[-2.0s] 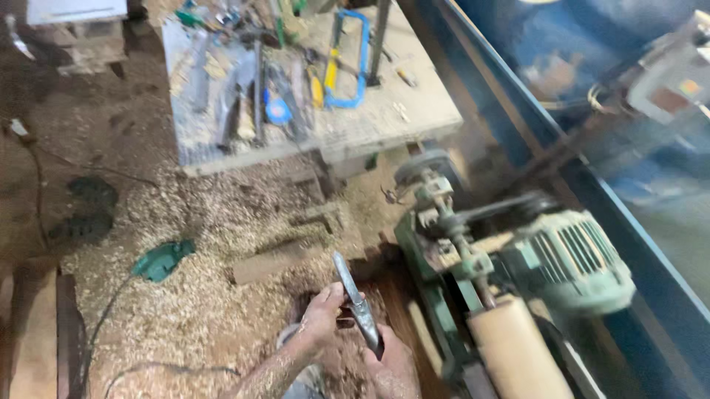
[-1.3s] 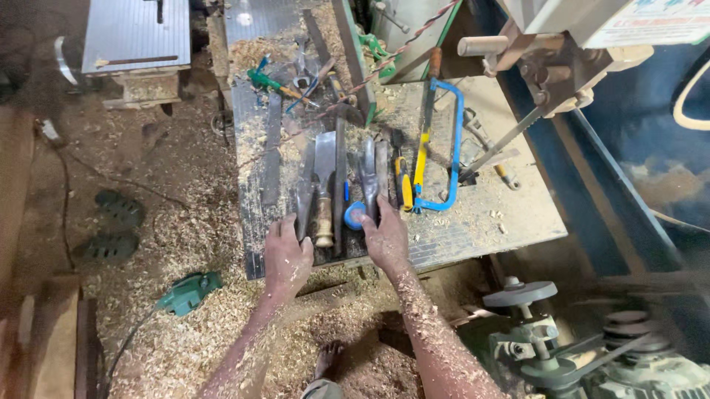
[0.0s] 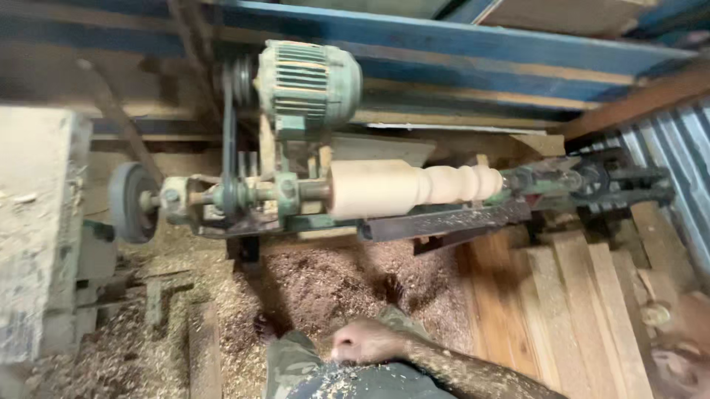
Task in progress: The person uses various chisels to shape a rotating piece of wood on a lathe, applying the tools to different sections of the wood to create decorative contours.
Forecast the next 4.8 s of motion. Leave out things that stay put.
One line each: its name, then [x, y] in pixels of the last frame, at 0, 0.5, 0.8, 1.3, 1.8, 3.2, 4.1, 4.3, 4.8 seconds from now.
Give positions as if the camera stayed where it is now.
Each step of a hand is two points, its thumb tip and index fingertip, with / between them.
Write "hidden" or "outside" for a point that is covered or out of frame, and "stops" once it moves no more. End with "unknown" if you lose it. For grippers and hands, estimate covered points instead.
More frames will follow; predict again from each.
long narrow flat steel chisel: [205, 372] [431, 279] [536, 236] [524, 242] [516, 257] [494, 252] [506, 251] [505, 254] [508, 248]
right hand: [336, 355]/[340, 357] [522, 250]/[538, 230] [574, 267]/[545, 260] [541, 283]/[530, 273] [536, 286]/[535, 259] [504, 288]/[507, 271] [524, 268]/[529, 252] [525, 272]/[530, 254] [537, 275]/[531, 254]

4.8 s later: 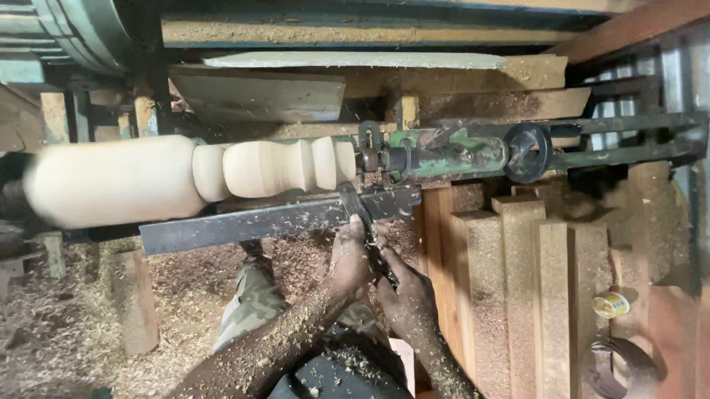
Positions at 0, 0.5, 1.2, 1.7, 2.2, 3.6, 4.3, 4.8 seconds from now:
long narrow flat steel chisel: [367, 234] [376, 227] [377, 233] [370, 236] [359, 236] [381, 236] [378, 236] [402, 229]
left hand: [354, 217]/[376, 227] [357, 215]/[373, 218] [358, 218]/[387, 224] [355, 217]/[376, 225] [351, 218]/[370, 223] [371, 220]/[389, 224] [365, 213]/[388, 225] [377, 209]/[410, 214]
right hand: [382, 280]/[388, 245] [400, 262]/[400, 234] [394, 270]/[397, 239] [380, 273]/[386, 243] [354, 279]/[376, 249] [388, 284]/[401, 249] [374, 285]/[392, 253] [416, 265]/[421, 236]

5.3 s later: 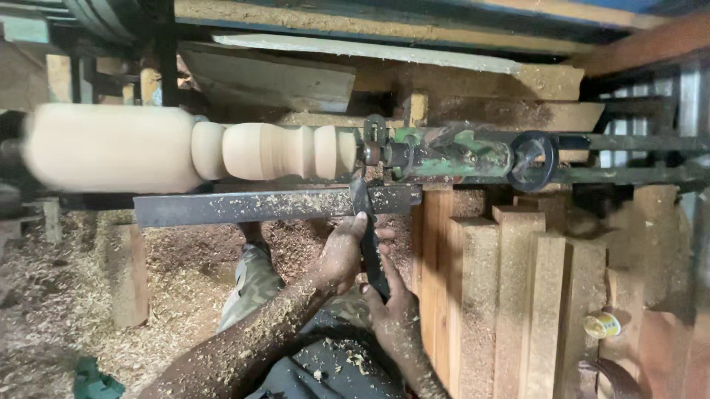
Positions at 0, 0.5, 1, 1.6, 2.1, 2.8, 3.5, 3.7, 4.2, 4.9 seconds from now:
long narrow flat steel chisel: [368, 236] [296, 267] [270, 235] [273, 233] [283, 226] [290, 229] [277, 235] [271, 237] [274, 234] [281, 231]
left hand: [358, 216]/[374, 224] [223, 243]/[260, 244] [263, 218]/[278, 244] [264, 213]/[279, 243] [271, 211]/[285, 218] [274, 209]/[293, 211] [275, 212]/[295, 231] [273, 214]/[295, 235] [274, 217]/[288, 230] [276, 212]/[294, 226]
right hand: [364, 284]/[387, 251] [305, 314]/[315, 273] [253, 287]/[259, 274] [258, 282]/[257, 276] [287, 285]/[299, 262] [303, 269]/[307, 253] [266, 282]/[276, 264] [256, 285]/[277, 257] [255, 289]/[253, 287] [263, 286]/[261, 285]

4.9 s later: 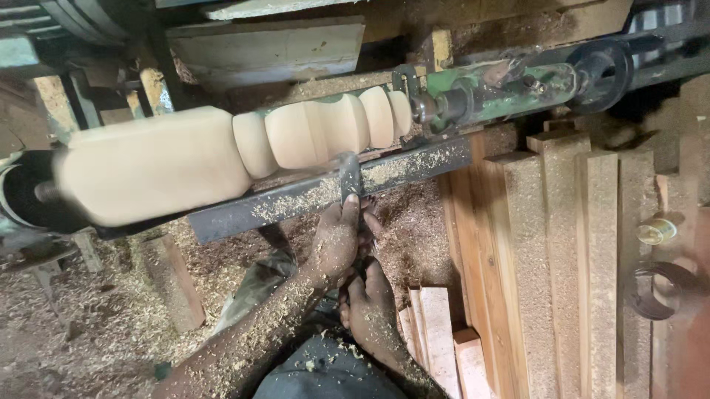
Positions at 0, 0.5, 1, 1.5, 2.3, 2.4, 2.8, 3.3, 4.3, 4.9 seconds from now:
long narrow flat steel chisel: [356, 216] [356, 213] [354, 212] [354, 210] [351, 212] [352, 211] [352, 212] [352, 215] [294, 309] outside
left hand: [351, 199]/[369, 209] [349, 196]/[368, 207] [348, 194]/[367, 213] [344, 194]/[363, 217] [344, 194]/[364, 205] [345, 194]/[366, 204] [346, 194]/[365, 211] [340, 196]/[363, 216] [176, 307]/[209, 282] outside
right hand: [351, 276]/[347, 274] [351, 275]/[349, 271] [352, 273]/[349, 269] [359, 274]/[353, 267] [352, 273]/[348, 273] [352, 272]/[349, 274] [356, 273]/[352, 274] [370, 271]/[362, 270] [341, 334]/[337, 315] outside

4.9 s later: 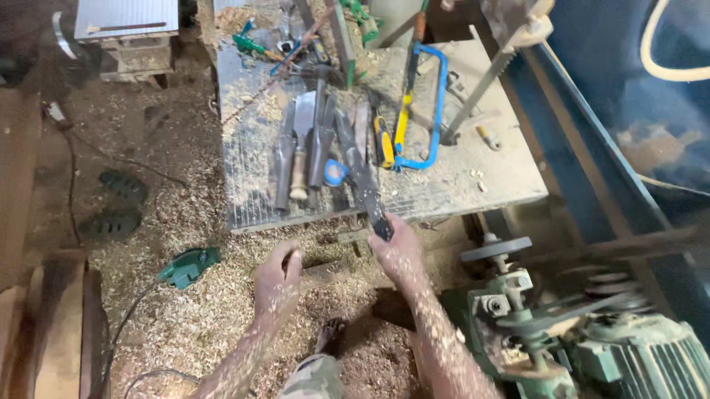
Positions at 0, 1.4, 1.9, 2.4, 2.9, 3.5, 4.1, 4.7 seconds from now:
wide flat chisel with wooden handle: [302, 142] hidden outside outside outside outside outside outside
left hand: [294, 255]/[294, 247] outside outside outside outside outside outside outside
right hand: [372, 238]/[378, 223] outside outside outside outside outside outside outside

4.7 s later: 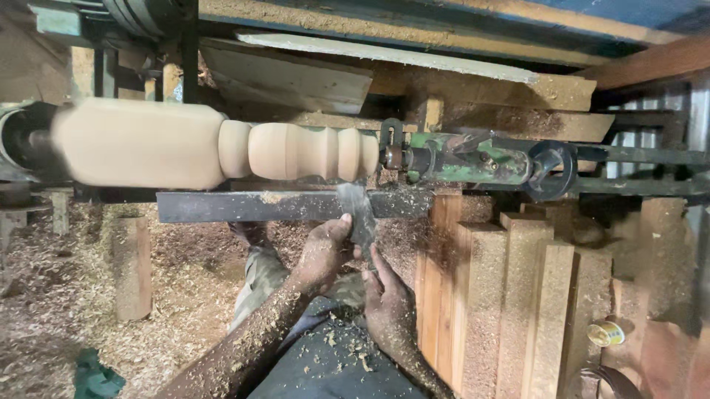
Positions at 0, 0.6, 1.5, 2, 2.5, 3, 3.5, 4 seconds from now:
right hand: [367, 276]/[375, 247] [388, 267]/[388, 235] [398, 269]/[394, 239] [374, 271]/[380, 245] [371, 299]/[372, 248] [382, 261]/[386, 231] [387, 261]/[386, 233] [385, 267]/[387, 239]

